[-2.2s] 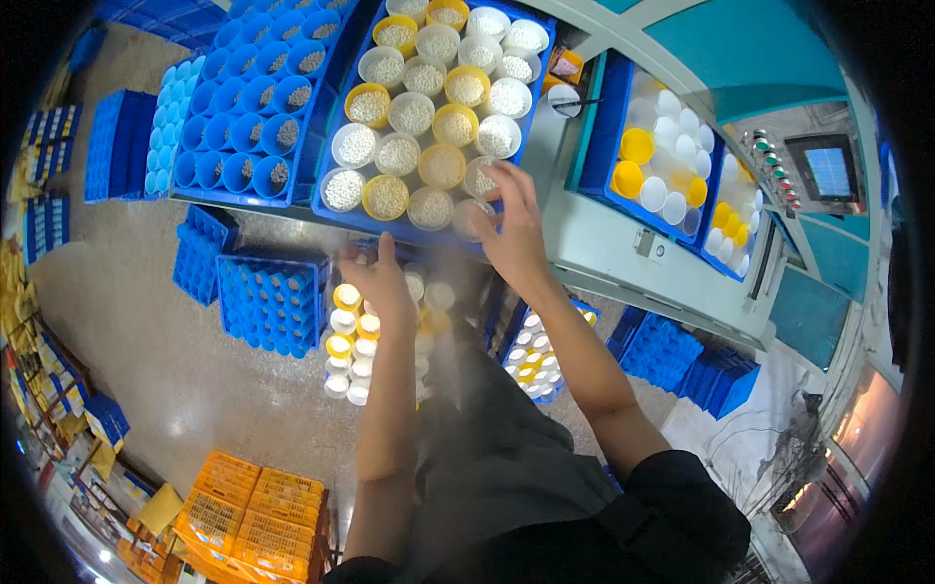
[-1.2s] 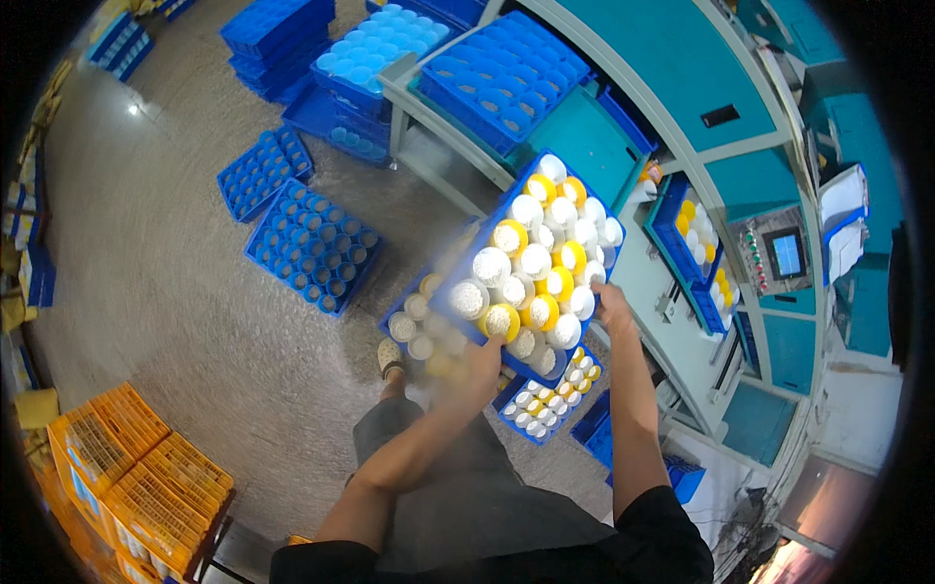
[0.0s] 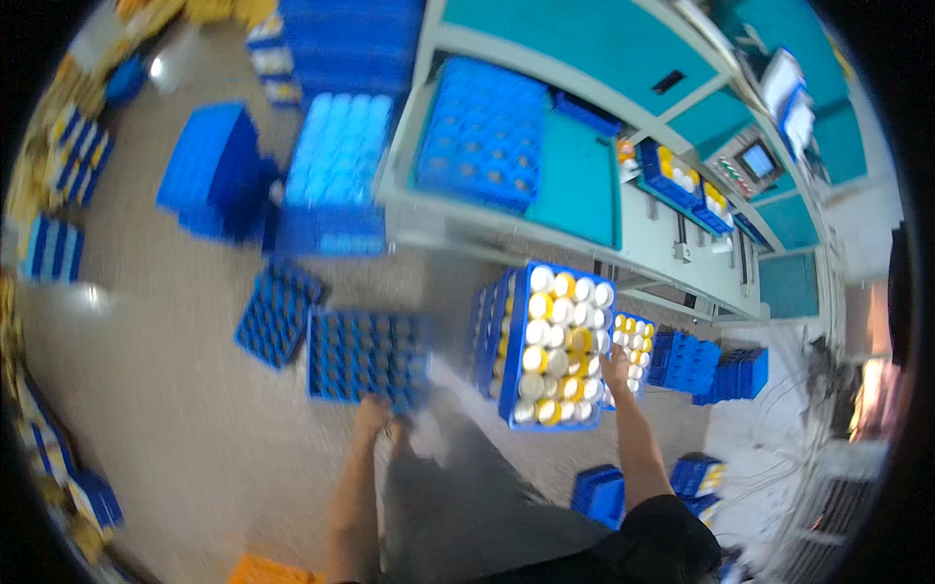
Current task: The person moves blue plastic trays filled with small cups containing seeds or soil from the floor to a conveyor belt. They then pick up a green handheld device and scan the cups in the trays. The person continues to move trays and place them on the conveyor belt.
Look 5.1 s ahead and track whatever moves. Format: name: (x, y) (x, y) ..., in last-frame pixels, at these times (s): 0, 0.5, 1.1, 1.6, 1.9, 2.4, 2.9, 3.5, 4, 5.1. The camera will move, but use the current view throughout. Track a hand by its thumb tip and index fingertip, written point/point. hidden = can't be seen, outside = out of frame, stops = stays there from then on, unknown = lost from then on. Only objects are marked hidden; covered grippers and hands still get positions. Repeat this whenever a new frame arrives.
pair of blue cups: hidden (444, 166) (453, 165) (273, 353) (240, 349) (269, 271) (273, 275) hidden hidden hidden
pair of blue cups: hidden (506, 184) (509, 177) (335, 313) (304, 297) (307, 290) (304, 293) hidden hidden hidden
bunch of blue cups: hidden hidden hidden hidden hidden hidden hidden (497, 146) (504, 160) (347, 382)
bunch of blue cups: hidden hidden hidden hidden hidden hidden hidden (498, 119) (512, 127) (381, 287)
left hand: (390, 400)/(383, 404) (465, 192)/(447, 170) (456, 165)/(450, 166) (274, 355)/(273, 357) (238, 354)/(237, 352) (267, 271)/(266, 269) (272, 282)/(271, 283) (476, 199)/(479, 180) (509, 154)/(509, 155) (357, 398)/(360, 387)
right hand: (599, 355)/(612, 344) (508, 210)/(507, 184) (503, 197)/(517, 196) (333, 315)/(343, 309) (300, 304)/(305, 299) (299, 301)/(299, 291) (335, 355)/(334, 348) (524, 251)/(523, 234) (517, 130)/(501, 121) (441, 286)/(420, 289)

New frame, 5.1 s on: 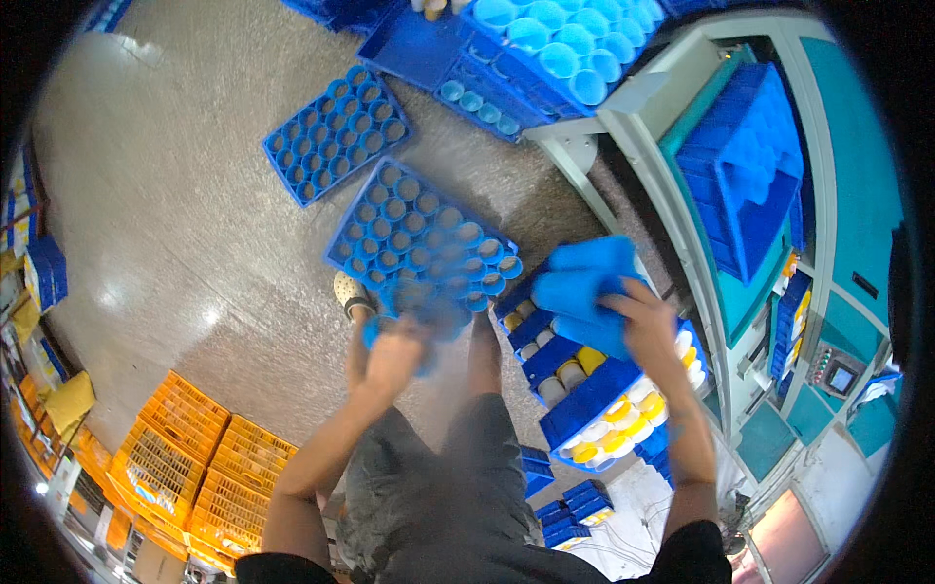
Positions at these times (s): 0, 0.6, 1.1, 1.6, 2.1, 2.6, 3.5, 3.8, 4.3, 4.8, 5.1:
bunch of blue cups: (412, 324) (366, 272) hidden hidden hidden hidden hidden hidden hidden hidden hidden
bunch of blue cups: (587, 292) (395, 225) hidden hidden hidden hidden hidden hidden hidden hidden hidden
pair of blue cups: hidden hidden hidden (778, 140) (753, 292) (424, 188) hidden hidden hidden hidden hidden
bunch of blue cups: hidden hidden hidden (694, 161) hidden hidden (692, 172) (724, 164) (338, 281) (368, 255) (367, 250)
bunch of blue cups: hidden hidden hidden hidden hidden hidden (763, 114) (757, 110) (582, 206) (385, 196) (387, 190)
left hand: (412, 347)/(423, 332) (364, 290)/(372, 274) (366, 296)/(372, 276) (384, 371)/(372, 368) (390, 389)/(359, 362) (376, 399)/(339, 371) (747, 142)/(747, 137) (765, 181)/(771, 174) (328, 280)/(329, 271) (340, 263)/(342, 258) (342, 263)/(343, 260)
right hand: (629, 315)/(605, 299) (401, 241)/(396, 230) (597, 262)/(599, 240) (774, 151)/(781, 144) (761, 315)/(774, 308) (430, 196)/(432, 191) (763, 107)/(772, 96) (761, 107)/(770, 101) (616, 249)/(621, 217) (383, 200)/(386, 201) (373, 215)/(380, 211)

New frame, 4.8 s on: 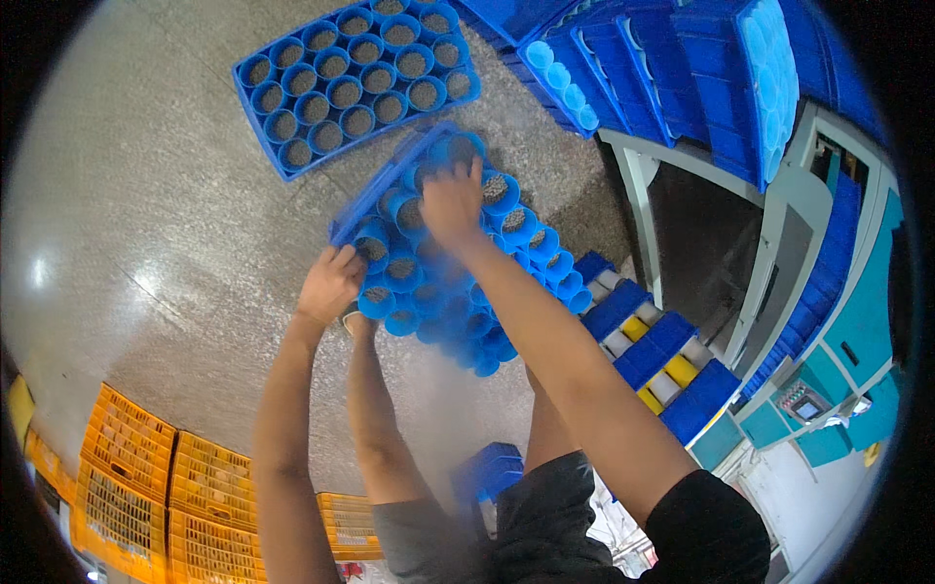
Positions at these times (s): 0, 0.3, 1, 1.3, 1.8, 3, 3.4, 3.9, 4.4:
bunch of blue cups: hidden hidden (849, 289) (840, 272) (783, 396) (375, 260) hidden hidden hidden
bunch of blue cups: hidden hidden (872, 263) (836, 224) (854, 379) hidden hidden hidden hidden
left hand: (353, 280)/(355, 272) (352, 278)/(351, 272) (843, 309)/(848, 304) (831, 290)/(829, 287) (747, 457)/(765, 420) (372, 287)/(374, 284) (396, 362)/(380, 368) (476, 397)/(460, 390) (499, 503)/(494, 494)
right hand: (433, 190)/(435, 190) (412, 209)/(418, 203) (856, 295)/(860, 292) (825, 227)/(831, 226) (836, 404)/(848, 395) (559, 307)/(565, 292) (772, 398)/(785, 391) (514, 559)/(515, 549) outside

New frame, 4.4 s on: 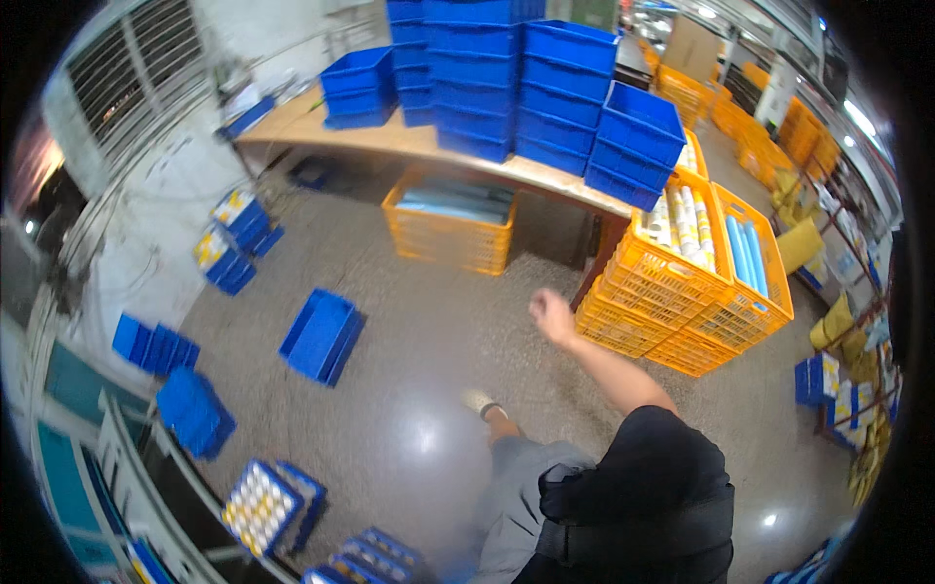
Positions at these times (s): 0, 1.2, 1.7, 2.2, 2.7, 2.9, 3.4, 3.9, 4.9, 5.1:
empty blue tray: (643, 128) hidden (233, 403) outside outside outside outside stops
left hand: (417, 511)/(422, 512) (383, 428)/(383, 432) (246, 440)/(237, 451) outside outside outside outside outside outside outside
right hand: (534, 308)/(538, 300) (585, 133)/(600, 130) (256, 396)/(249, 376) outside (198, 566)/(195, 572) (180, 576)/(179, 579) outside unknown

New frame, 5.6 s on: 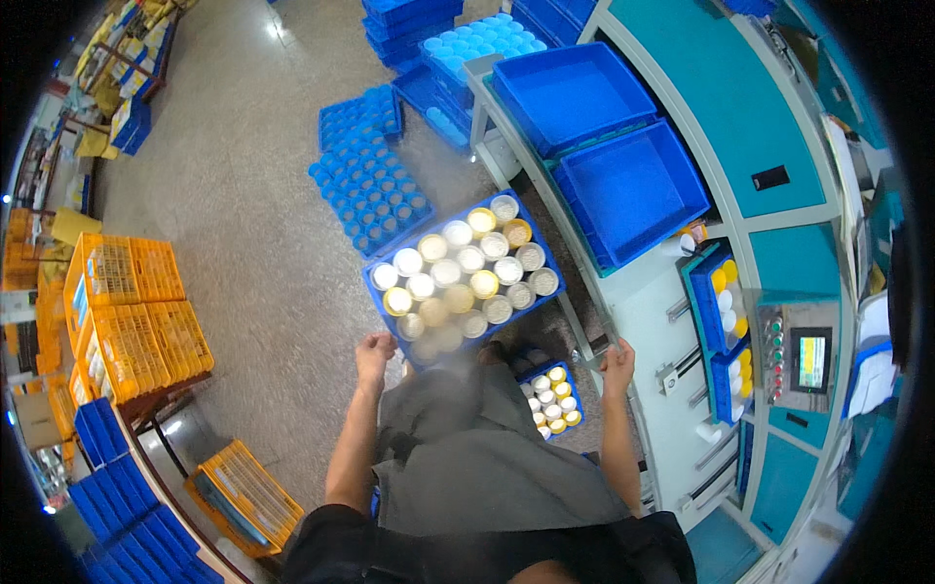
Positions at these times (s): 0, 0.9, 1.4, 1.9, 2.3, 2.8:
blue clipboard with papers: (871, 377) (871, 377) (871, 377) (871, 377) (881, 400) (883, 403)
left hand: (385, 333)/(389, 336) (469, 209)/(456, 206) (671, 183)/(670, 173) (825, 228)/(833, 224) (840, 288)/(850, 294) (835, 261)/(847, 264)
right hand: (611, 346)/(619, 339) (807, 402)/(811, 405) (851, 401)/(861, 400) (852, 416)/(857, 421) (852, 433)/(851, 433) (854, 432)/(852, 436)

